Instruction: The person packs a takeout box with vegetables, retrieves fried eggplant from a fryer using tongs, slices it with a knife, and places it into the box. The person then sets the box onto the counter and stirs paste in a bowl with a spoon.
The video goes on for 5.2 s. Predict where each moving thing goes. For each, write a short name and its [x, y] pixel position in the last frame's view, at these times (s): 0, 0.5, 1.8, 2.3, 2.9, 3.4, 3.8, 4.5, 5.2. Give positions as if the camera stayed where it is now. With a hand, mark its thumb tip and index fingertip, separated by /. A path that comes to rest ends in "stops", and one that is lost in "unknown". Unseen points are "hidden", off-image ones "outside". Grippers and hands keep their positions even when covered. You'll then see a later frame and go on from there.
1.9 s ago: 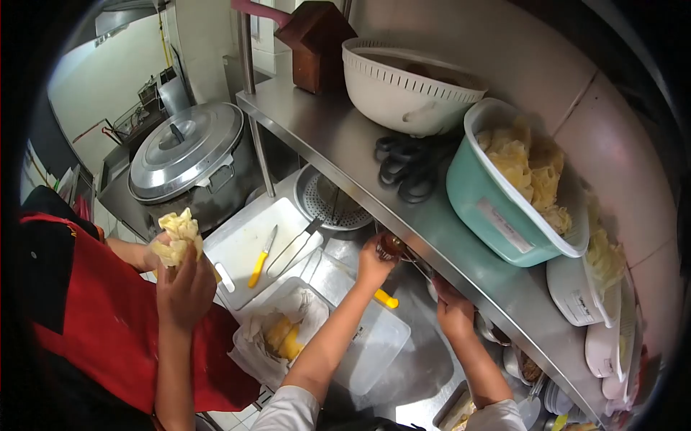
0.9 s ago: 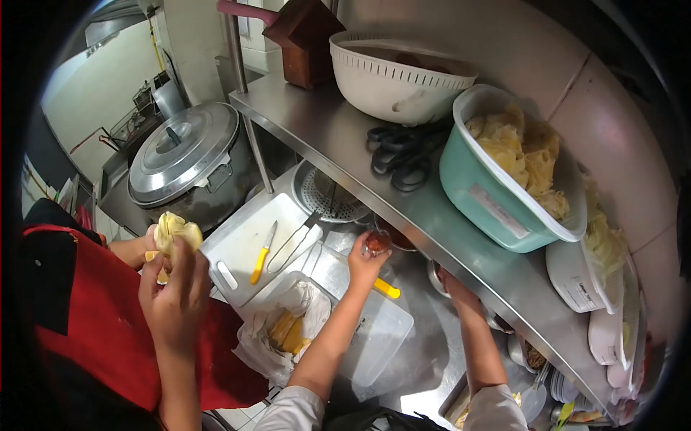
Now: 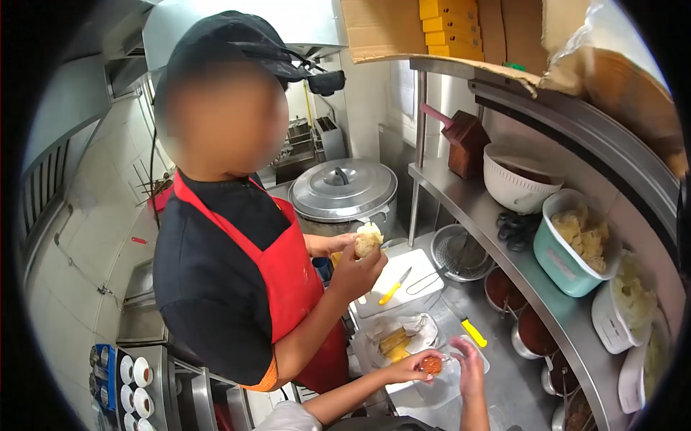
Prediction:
small clear sauce cup: [431, 365] [405, 396] [418, 426] [417, 428] [479, 413] [488, 403] stops
left hand: [431, 378]/[443, 356] [405, 387]/[416, 380] [420, 420]/[433, 417] outside/[424, 419] outside/[407, 430] [403, 430]/[413, 426] outside/[434, 427] [368, 399]/[346, 389] [251, 365]/[189, 357]
right hand: [474, 351]/[458, 342] [416, 401]/[413, 390] [425, 425]/[430, 412] outside/[423, 430] [470, 427]/[482, 425] outside outside outside [404, 424]/[402, 417]

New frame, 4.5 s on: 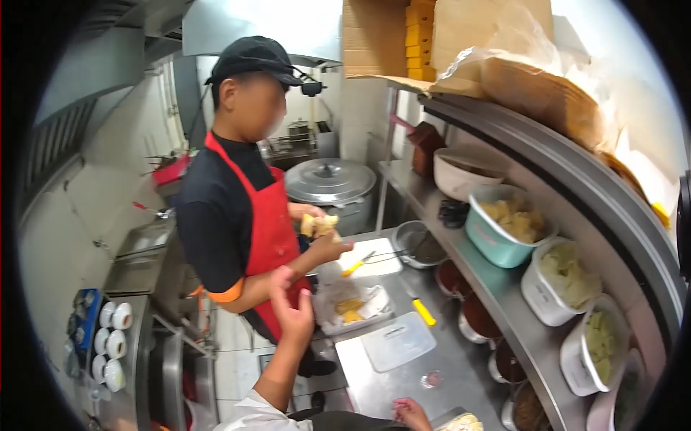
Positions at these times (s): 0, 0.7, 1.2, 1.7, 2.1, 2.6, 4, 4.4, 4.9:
left hand: [304, 292]/[289, 272] [228, 269]/[186, 251] [225, 284]/[200, 265] [279, 301]/[284, 291] [270, 306]/[279, 302] [264, 318]/[271, 310] [268, 305]/[277, 302] stops
right hand: [396, 409]/[394, 403] [340, 359]/[340, 355] [290, 275]/[289, 268] [338, 52]/[360, 38] [373, 53]/[394, 34] [378, 54]/[385, 29] [400, 56]/[413, 37] [394, 54]/[408, 36] [392, 53]/[409, 35]

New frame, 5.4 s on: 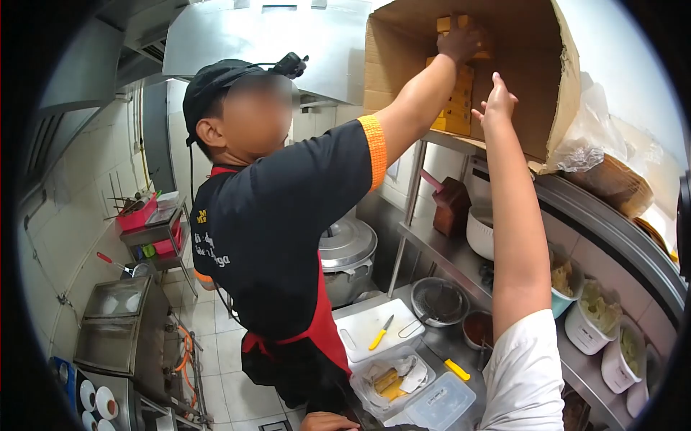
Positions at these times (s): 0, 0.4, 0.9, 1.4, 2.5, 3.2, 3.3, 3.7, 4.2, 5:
yellow takeout box: [466, 41] [466, 41] [466, 41] [434, 112] outside outside outside outside outside outside
left hand: outside/[360, 426] outside/[359, 428] outside outside outside outside outside outside outside outside
right hand: [491, 74]/[504, 95] [498, 76]/[514, 95] [494, 81]/[514, 95] [466, 75]/[451, 93] outside outside outside outside outside outside

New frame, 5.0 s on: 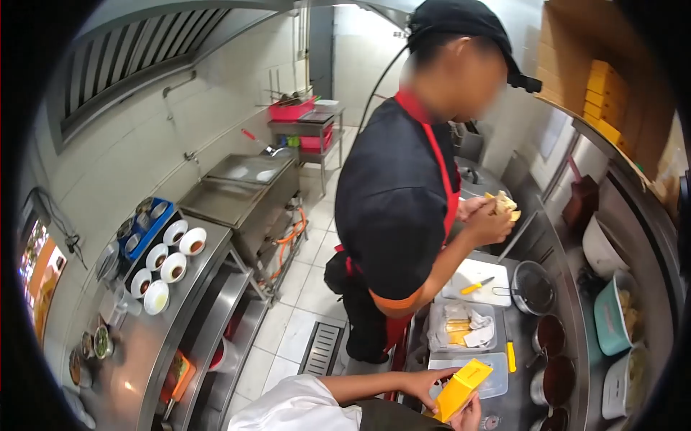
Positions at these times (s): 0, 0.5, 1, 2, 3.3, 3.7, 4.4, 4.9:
yellow takeout box: [461, 390] [453, 371] [463, 407] outside [480, 421] [483, 421] [497, 422] [501, 419]
left hand: [433, 413]/[465, 369] [441, 371]/[429, 331] [455, 407]/[476, 370] [467, 419]/[474, 416] [459, 421]/[466, 424] [459, 424]/[465, 426] [479, 425]/[484, 427] [480, 415]/[486, 415]
right hand: [477, 396]/[464, 386] [471, 410]/[460, 396] [460, 415]/[467, 408] outside unknown

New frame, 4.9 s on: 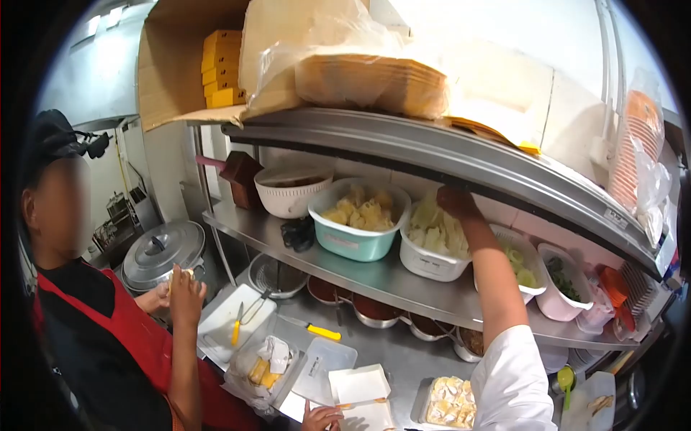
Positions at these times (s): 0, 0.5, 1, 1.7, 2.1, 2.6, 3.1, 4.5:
pale cabbage leaf: hidden hidden hidden [446, 192] [408, 308] [368, 400] [373, 415] [372, 406]
left hand: [338, 421]/[341, 417] [348, 420]/[354, 417] [333, 418]/[340, 415] [335, 420]/[342, 418] [353, 407]/[352, 393] [360, 398]/[355, 399] [370, 410]/[369, 409] [369, 405]/[370, 404]
right hand: [440, 197]/[440, 190] [435, 219]/[446, 207] [433, 216]/[440, 206] [460, 176]/[459, 173] [420, 287]/[416, 292] [383, 405]/[384, 396] [387, 403]/[386, 402] [516, 300]/[526, 281]

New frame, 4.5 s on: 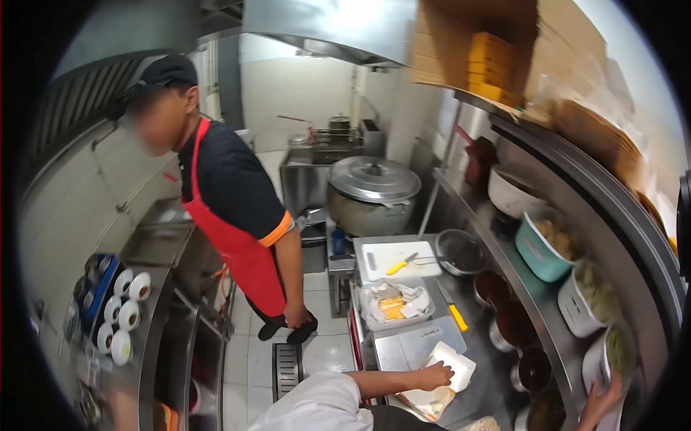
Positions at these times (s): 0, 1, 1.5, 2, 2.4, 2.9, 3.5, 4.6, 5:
yellow takeout box: [441, 381] [442, 380] [487, 386] [500, 381] [508, 377] [497, 375] [497, 375] [458, 372] [465, 384]
cucumber slice: hidden hidden hidden hidden [608, 389] [617, 334] [477, 366] [448, 391] [448, 391]
cucumber slice: hidden hidden hidden hidden [612, 388] [624, 334] [615, 369] hidden hidden
left hand: [440, 386]/[441, 386] [437, 387]/[441, 387] [490, 381]/[494, 383] [504, 369]/[509, 372] [513, 371]/[518, 374] [624, 331]/[628, 322] [486, 360]/[489, 358] [462, 370]/[471, 366] outside
right hand: [599, 385]/[615, 374] [589, 388]/[604, 381] [637, 381]/[643, 368] [619, 371]/[623, 365] [613, 387]/[619, 380] [630, 334]/[629, 329] [619, 370]/[623, 360] [488, 396]/[499, 389] unknown

